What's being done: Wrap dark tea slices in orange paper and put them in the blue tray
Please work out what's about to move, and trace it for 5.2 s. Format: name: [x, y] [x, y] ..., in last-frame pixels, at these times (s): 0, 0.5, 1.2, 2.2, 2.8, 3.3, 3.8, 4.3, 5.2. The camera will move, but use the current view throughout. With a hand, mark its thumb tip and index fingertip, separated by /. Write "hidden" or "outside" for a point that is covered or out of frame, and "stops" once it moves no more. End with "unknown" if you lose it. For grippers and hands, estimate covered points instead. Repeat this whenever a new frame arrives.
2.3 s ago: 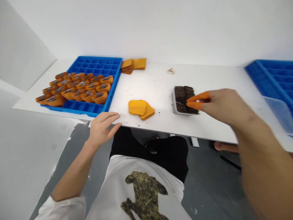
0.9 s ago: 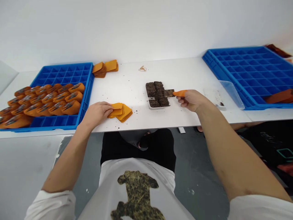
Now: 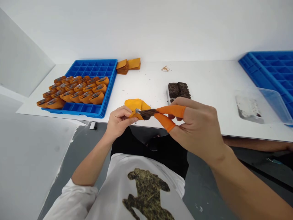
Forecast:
orange paper pouch: [139, 115] [138, 117] [143, 121] [66, 104] stops
dark tea slice: [147, 114] [141, 115] [144, 120] hidden hidden hidden hidden hidden hidden
left hand: [141, 118]/[131, 122] [139, 121]/[137, 121] [136, 122]/[136, 121] [61, 105]/[64, 104] [64, 107]/[66, 108] [100, 113]/[98, 111] [135, 109]/[133, 108] [136, 110]/[137, 105] [135, 108]/[136, 107]
right hand: [161, 111]/[158, 118] [155, 118]/[149, 116] [156, 119]/[151, 124] [139, 121]/[138, 123] unknown

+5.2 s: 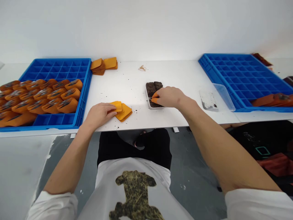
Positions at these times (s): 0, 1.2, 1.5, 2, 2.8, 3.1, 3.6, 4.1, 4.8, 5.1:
orange paper pouch: [115, 107] [115, 107] [115, 104] [105, 99] [121, 121] [122, 122] [122, 122] [125, 125] [103, 135] [20, 116]
dark tea slice: hidden [153, 93] [159, 93] [169, 93] [146, 121] [124, 123] [123, 120] [126, 125] hidden hidden
left hand: [116, 112]/[117, 110] [115, 111]/[116, 110] [113, 108]/[114, 109] [103, 101]/[102, 104] [124, 127]/[107, 131] [123, 127]/[108, 131] [121, 127]/[114, 129] [118, 130]/[116, 130] [92, 138]/[96, 136] [8, 122]/[15, 121]
right hand: [155, 100]/[153, 100] [159, 95]/[157, 96] unknown

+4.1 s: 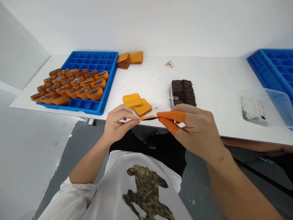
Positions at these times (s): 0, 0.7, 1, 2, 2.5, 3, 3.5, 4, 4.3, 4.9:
orange paper pouch: [147, 118] [124, 124] [61, 97] [61, 100] stops
orange paper pouch: [132, 100] [132, 100] [132, 100] [132, 100] [132, 100] [133, 99] [132, 99] [132, 93] [136, 108] [140, 111]
dark tea slice: hidden hidden hidden hidden hidden [185, 93] [199, 94] [213, 94] [181, 109] [144, 111]
left hand: [141, 122]/[138, 122] [115, 124]/[118, 123] [54, 100]/[58, 100] [73, 106]/[65, 96] [106, 115]/[105, 105] [132, 104]/[131, 99] [132, 104]/[132, 102] [129, 95]/[127, 99] [139, 111]/[125, 115] [138, 114]/[132, 118]
right hand: [163, 118]/[156, 120] [133, 125]/[137, 133] [141, 124]/[141, 124] unknown

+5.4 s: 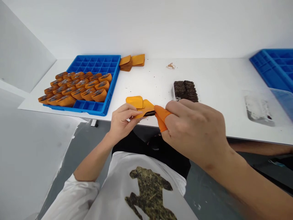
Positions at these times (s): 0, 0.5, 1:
orange paper pouch: [146, 112] [148, 114] [153, 117]
right hand: [173, 113]/[171, 129] [166, 112]/[160, 115] [167, 115]/[161, 118]

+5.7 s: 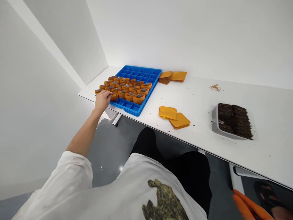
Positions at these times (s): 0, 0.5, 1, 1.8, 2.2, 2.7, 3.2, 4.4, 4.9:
orange paper pouch: [168, 112] [168, 112] [168, 112] [168, 112] [168, 112] [168, 112] [168, 112] [180, 126] [180, 133]
dark tea slice: hidden hidden hidden hidden hidden [249, 116] [260, 125] [244, 162] [204, 138]
left hand: [111, 94]/[113, 95] [111, 100]/[111, 96] [145, 142]/[143, 143] [154, 145]/[154, 136] [152, 144]/[151, 136] [152, 145]/[152, 137] [168, 151]/[167, 153] [178, 127]/[167, 128] [182, 137]/[166, 135]

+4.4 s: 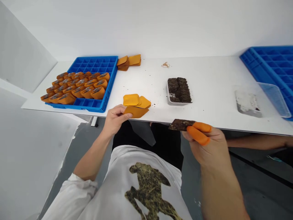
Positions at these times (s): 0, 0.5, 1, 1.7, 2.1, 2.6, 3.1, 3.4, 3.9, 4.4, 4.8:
orange paper pouch: [136, 112] [137, 118] [139, 120] [144, 122] [143, 125] [134, 130] [84, 112] [67, 100] [71, 99] stops
dark tea slice: [181, 125] [146, 118] [144, 120] [147, 121] hidden hidden hidden hidden hidden hidden hidden
left hand: [133, 114]/[127, 117] [138, 122]/[128, 123] [139, 123]/[134, 124] [137, 125]/[136, 123] [140, 129]/[138, 124] [128, 127]/[129, 129] [76, 111]/[81, 113] [57, 99]/[62, 100] [63, 99]/[66, 100] stops
right hand: [183, 129]/[192, 130] [155, 120]/[151, 123] [158, 121]/[163, 137] [158, 122]/[151, 122] [159, 124]/[155, 125] [143, 127]/[140, 131] [134, 126]/[134, 125] [137, 126]/[138, 124] [147, 125]/[146, 125] stops

